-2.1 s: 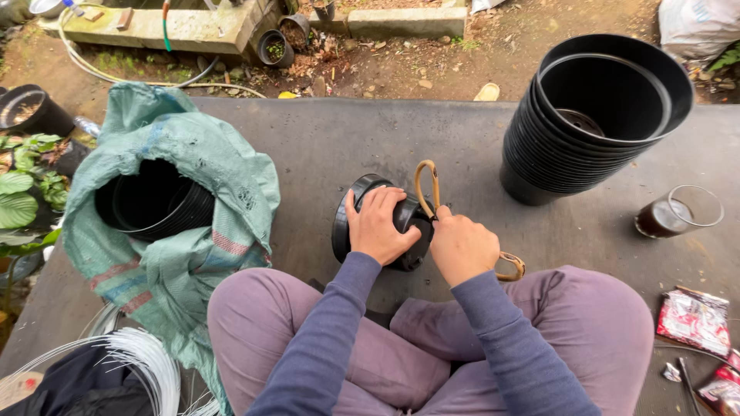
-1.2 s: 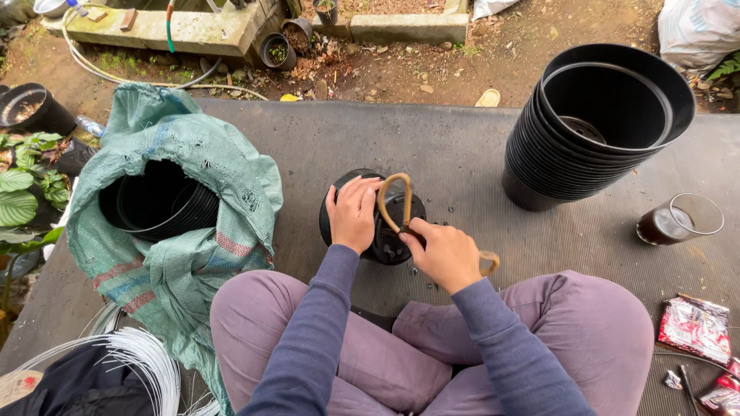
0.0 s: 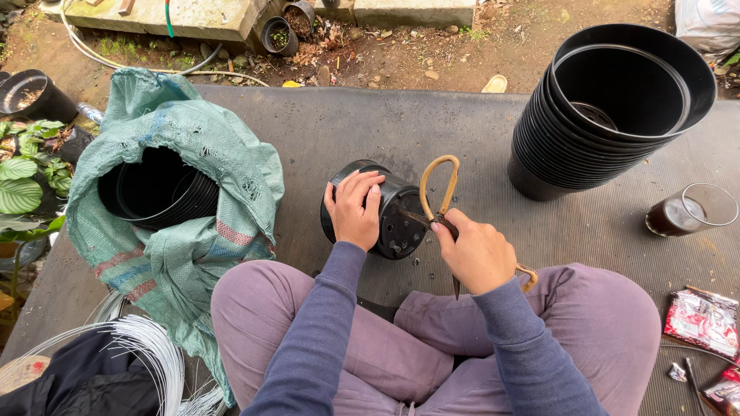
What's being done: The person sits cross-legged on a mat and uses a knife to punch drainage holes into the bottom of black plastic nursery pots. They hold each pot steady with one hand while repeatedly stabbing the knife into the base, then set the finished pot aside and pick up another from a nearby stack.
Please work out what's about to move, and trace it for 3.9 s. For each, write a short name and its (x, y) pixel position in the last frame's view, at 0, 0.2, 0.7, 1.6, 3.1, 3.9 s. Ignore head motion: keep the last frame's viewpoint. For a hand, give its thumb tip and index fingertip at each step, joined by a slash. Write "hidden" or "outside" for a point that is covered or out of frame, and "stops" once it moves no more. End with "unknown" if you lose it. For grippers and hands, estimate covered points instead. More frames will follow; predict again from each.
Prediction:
scissors with tan loop handles: (446, 228) (447, 229) (448, 230) (425, 227) (438, 238) (439, 243)
left hand: (375, 188)/(381, 180) (381, 190)/(384, 181) (409, 202)/(412, 189) (375, 170)/(372, 159) (358, 175)/(358, 166) (375, 179)/(373, 167)
right hand: (436, 225)/(449, 227) (436, 224)/(451, 227) (436, 227)/(450, 229) (410, 223)/(421, 221) (428, 238)/(437, 236) (428, 239)/(440, 239)

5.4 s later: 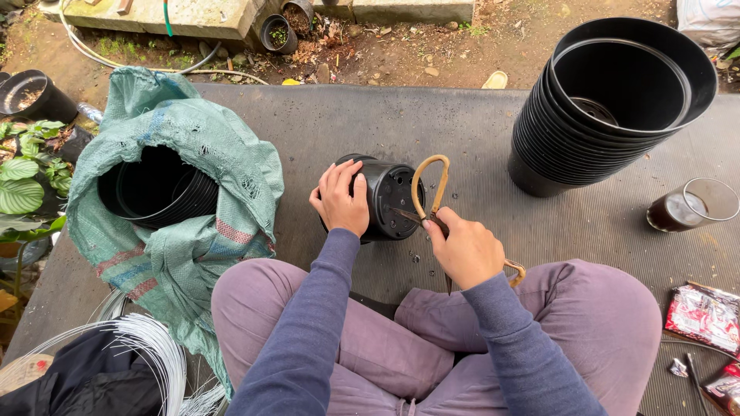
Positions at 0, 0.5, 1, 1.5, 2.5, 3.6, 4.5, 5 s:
black plastic nursery pot: (373, 199) (374, 198) (382, 200) (392, 202) (367, 204) (372, 188) (370, 206) (369, 208)
scissors with tan loop handles: (437, 226) (438, 225) (440, 228) (435, 226) (420, 224) (429, 224) (432, 215) (427, 229)
left hand: (361, 177)/(359, 165) (362, 177)/(361, 165) (383, 181)/(377, 167) (400, 185)/(391, 170) (385, 164)/(385, 160) (370, 164)/(380, 156) (376, 182)/(379, 173) (386, 192)/(381, 177)
right hand: (428, 222)/(439, 223) (427, 222)/(440, 226) (431, 223)/(444, 229) (428, 218)/(439, 223) (410, 224)/(419, 218) (421, 217)/(431, 219) (419, 207)/(431, 209) (420, 209)/(416, 222)

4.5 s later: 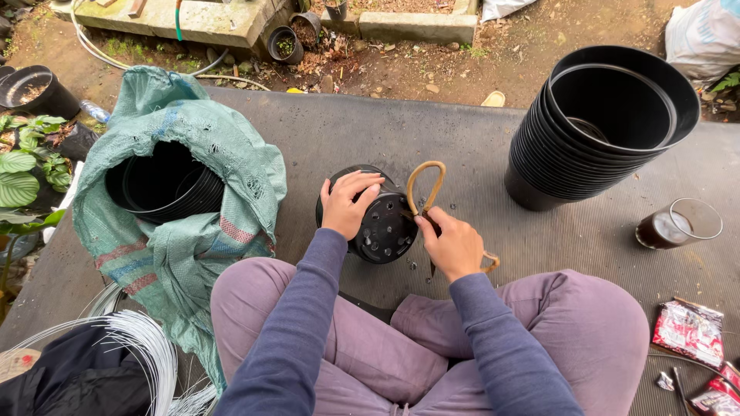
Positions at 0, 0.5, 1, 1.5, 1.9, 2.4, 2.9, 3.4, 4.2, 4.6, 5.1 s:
black plastic nursery pot: (369, 214) (368, 215) (367, 214) (367, 216) (370, 218) (376, 216) (397, 201) (394, 228) (389, 231) (389, 232) (390, 216)
scissors with tan loop handles: (430, 224) (424, 238) (447, 228) (436, 228) (442, 232) (451, 232) (487, 214) (458, 213) stops
left hand: (376, 190)/(379, 182) (385, 201)/(381, 186) (368, 189)/(368, 177) (374, 193)/(378, 184) (378, 193)/(386, 189) (375, 190)/(352, 168) (398, 253)/(400, 250) (405, 255)/(398, 255) (395, 225)/(387, 225) (399, 229)/(387, 228) (406, 229)/(390, 234)
right hand: (417, 216)/(429, 219) (418, 218)/(414, 231) (438, 224)/(447, 227) (426, 226)/(436, 228) (432, 230)/(446, 230) (438, 229)/(450, 231) (472, 203)/(495, 207) (438, 203)/(460, 211) (431, 206)/(454, 216) stops

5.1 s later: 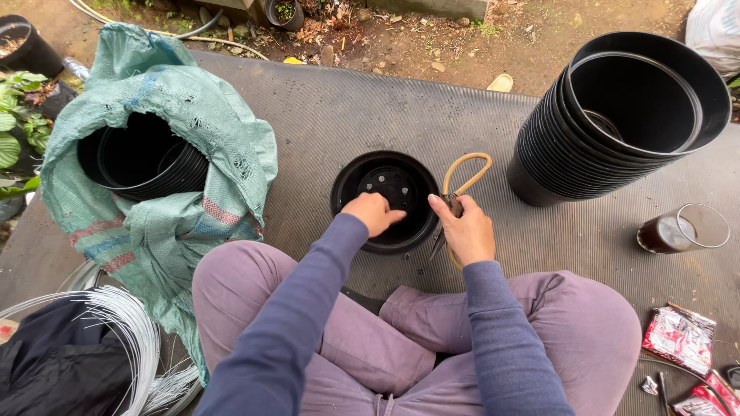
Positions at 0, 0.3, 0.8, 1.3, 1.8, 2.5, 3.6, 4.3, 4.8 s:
black plastic nursery pot: (385, 201) (385, 179) (363, 197) (371, 202) (368, 203) (365, 203) (363, 201) (362, 198) (346, 199)
scissors with tan loop handles: (452, 207) (455, 205) (448, 212) (443, 218) (425, 224) (408, 231) (423, 230) (442, 219) (454, 221)
left hand: (401, 216)/(384, 220) (395, 217)/(387, 212) (364, 145)/(359, 140) (385, 155)/(378, 146) (383, 153)/(373, 145) (371, 152)/(361, 146) (365, 152)/(355, 148) (361, 149)/(348, 144) (332, 146)/(325, 144)
right hand: (431, 196)/(449, 208) (443, 186)/(459, 197) (437, 208)/(446, 204) (434, 214)/(442, 211) (415, 219)/(424, 221) (397, 223)/(405, 231) (416, 229)/(426, 228) (430, 214)/(439, 214) (446, 220)/(453, 212)

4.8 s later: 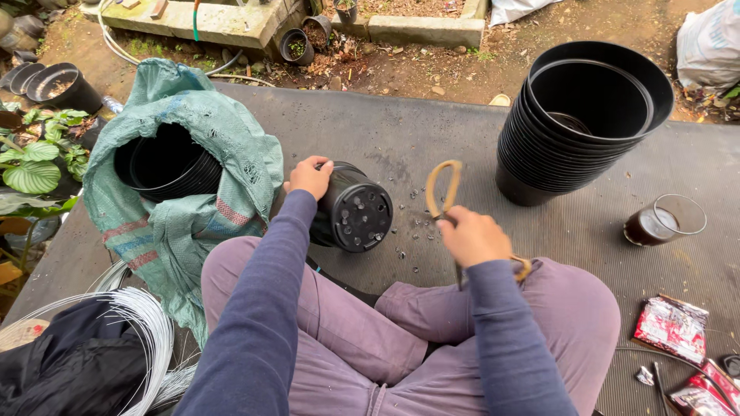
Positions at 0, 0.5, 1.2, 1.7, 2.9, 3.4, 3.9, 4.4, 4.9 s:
black plastic nursery pot: (348, 208) (348, 210) (360, 211) (359, 191) (363, 208) stops
scissors with tan loop handles: (449, 223) (420, 233) (416, 241) (419, 217) (413, 232) (423, 219) (427, 218) (431, 217) (422, 222)
left hand: (334, 159)/(328, 158) (328, 161)/(323, 160) (344, 161)/(339, 159) (317, 155)/(311, 155) (369, 182)/(365, 174) (364, 176)/(359, 169) (364, 177)/(360, 170) (368, 181)/(365, 171) (377, 185)/(372, 177)
right hand: (440, 222)/(448, 216) (414, 232)/(424, 231) (411, 236)/(419, 236) (412, 206)/(420, 215) (406, 211)/(403, 224) (414, 211)/(422, 219) (418, 215)/(427, 219) (425, 213)/(434, 215) (416, 218)/(426, 220)

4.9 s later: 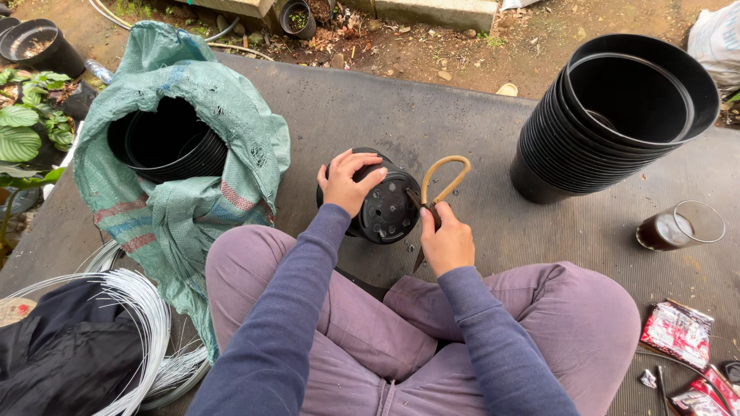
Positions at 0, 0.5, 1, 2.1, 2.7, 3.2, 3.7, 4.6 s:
black plastic nursery pot: (373, 199) (375, 205) (376, 210) (370, 206) (369, 203) (370, 203) (365, 198) (653, 66)
scissors with tan loop handles: (430, 215) (428, 222) (426, 234) (437, 215) (455, 213) (445, 206) (458, 206) (467, 238)
left hand: (385, 174)/(381, 165) (395, 183)/(384, 171) (396, 192)/(382, 180) (377, 181)/(369, 173) (353, 168)/(347, 163) (357, 171)/(350, 167) (347, 164)/(315, 161) (602, 148)/(619, 117)
right hand: (425, 210)/(434, 213) (420, 206)/(423, 218) (424, 213)/(421, 225) (428, 211)/(436, 216) (446, 211)/(454, 210) (437, 205)/(447, 207) (449, 209)/(458, 205) (455, 202)/(467, 197)

